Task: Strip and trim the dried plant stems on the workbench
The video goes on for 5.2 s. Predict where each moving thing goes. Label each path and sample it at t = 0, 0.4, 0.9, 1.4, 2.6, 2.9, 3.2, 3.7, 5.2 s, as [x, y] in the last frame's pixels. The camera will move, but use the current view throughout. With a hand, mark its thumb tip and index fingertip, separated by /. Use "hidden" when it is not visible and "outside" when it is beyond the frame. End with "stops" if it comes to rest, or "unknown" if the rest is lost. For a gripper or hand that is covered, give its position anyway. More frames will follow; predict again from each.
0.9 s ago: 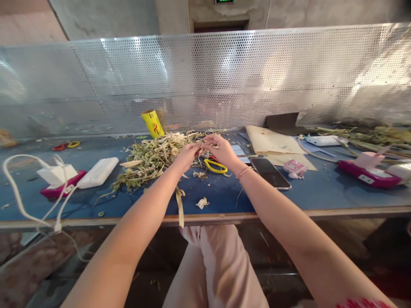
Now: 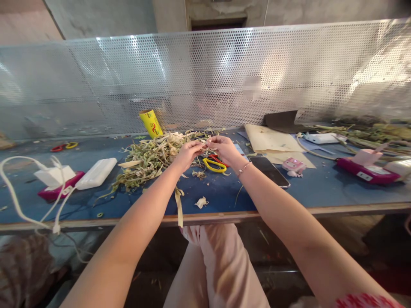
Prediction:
left hand: [204, 146]/[205, 146] [202, 144]/[201, 147] [204, 143]/[203, 147] [202, 147]/[202, 147] [203, 150]/[202, 149] [204, 149]/[203, 148] [204, 145]/[204, 146] [200, 143]/[199, 145] [197, 142]/[196, 146]

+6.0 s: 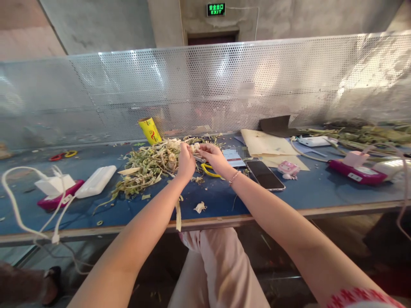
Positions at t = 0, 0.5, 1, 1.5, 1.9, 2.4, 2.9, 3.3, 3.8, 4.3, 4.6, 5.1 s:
dried plant stem with pale leaves: [196, 149] [200, 148] [200, 150] [200, 149] [201, 147] [201, 146] [204, 145] [206, 147] [204, 150] [196, 153] [192, 155] [203, 147]
left hand: [192, 146]/[191, 150] [193, 152]/[197, 152] [193, 151]/[197, 152] [194, 149]/[196, 152] [192, 145]/[192, 150] [188, 143]/[187, 148] [190, 145]/[190, 148] [202, 148]/[200, 153] [198, 144]/[197, 153] [191, 153]/[191, 155] [185, 150]/[188, 153] [193, 145]/[194, 149]
right hand: [197, 151]/[197, 150] [202, 149]/[200, 144] [202, 149]/[197, 144] [204, 150]/[199, 146] [209, 152]/[198, 143] [207, 148]/[202, 137] [207, 144]/[204, 136] [209, 146]/[204, 137] [208, 147]/[203, 135] [200, 153]/[191, 142] [199, 155]/[188, 145] [211, 148]/[206, 137]

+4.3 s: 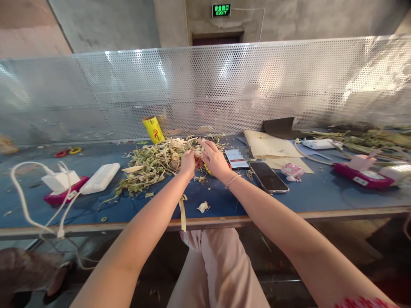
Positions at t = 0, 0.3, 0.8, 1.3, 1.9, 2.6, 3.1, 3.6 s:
dried plant stem with pale leaves: [200, 152] [196, 154] [207, 147] [202, 149] [210, 148] [201, 149] stops
left hand: [195, 153]/[195, 155] [189, 150]/[192, 152] [198, 145]/[199, 149] [182, 143]/[186, 148] [196, 142]/[200, 149] [195, 145]/[197, 149] [202, 147]/[200, 151] [199, 148]/[199, 153]
right hand: [204, 153]/[196, 142] [203, 154]/[192, 144] [215, 149]/[210, 137] [208, 153]/[201, 137] [218, 147]/[215, 141] [206, 152]/[199, 150] [207, 151]/[200, 145] [204, 153]/[199, 152]

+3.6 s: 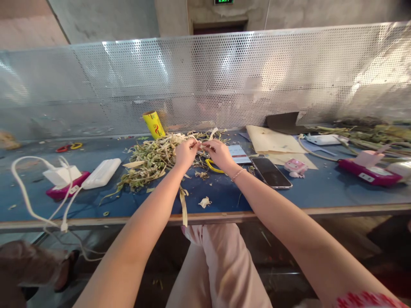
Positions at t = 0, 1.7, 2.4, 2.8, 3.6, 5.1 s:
left hand: [200, 143]/[200, 148] [191, 137]/[190, 143] [200, 140]/[197, 144] [204, 145]/[202, 145] [204, 146]/[206, 148] [198, 142]/[196, 147]
right hand: [205, 148]/[200, 147] [202, 150]/[197, 140] [206, 146]/[204, 136] [207, 146]/[204, 135] [206, 146]/[204, 135] [201, 150]/[201, 134]

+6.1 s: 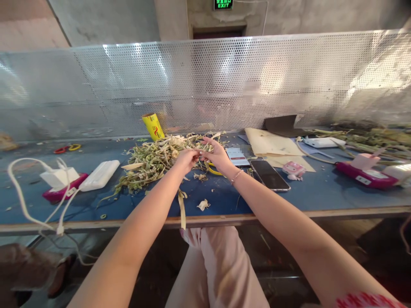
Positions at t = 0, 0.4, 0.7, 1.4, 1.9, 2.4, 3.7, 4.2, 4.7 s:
left hand: [201, 154]/[201, 153] [200, 153]/[198, 152] [200, 152]/[198, 152] [196, 145]/[198, 147] [192, 140]/[194, 149] unknown
right hand: [200, 153]/[201, 137] [200, 153]/[201, 138] [200, 153]/[201, 137] [204, 154]/[201, 138] [203, 155]/[196, 140] [204, 157]/[197, 137] [207, 152]/[204, 134] stops

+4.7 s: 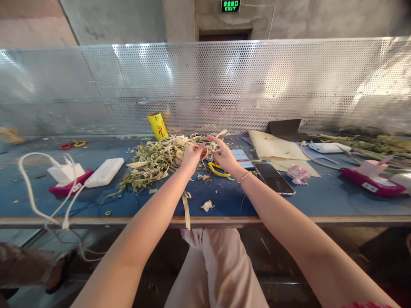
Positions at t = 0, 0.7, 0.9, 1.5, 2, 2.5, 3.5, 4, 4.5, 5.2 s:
left hand: [207, 142]/[204, 147] [210, 148]/[209, 145] [206, 148]/[205, 145] [202, 144]/[202, 144] [204, 145]/[206, 148] [205, 142]/[207, 144] [209, 147]/[206, 140] [209, 146]/[203, 141] [206, 145]/[204, 141] [203, 141]/[196, 140]
right hand: [213, 154]/[206, 137] [212, 153]/[207, 135] [211, 152]/[207, 140] [216, 145]/[214, 139] [205, 158]/[205, 135] [209, 157]/[210, 145] [208, 152]/[211, 151] [213, 147]/[210, 152] [214, 144]/[212, 147] [207, 152]/[208, 149]

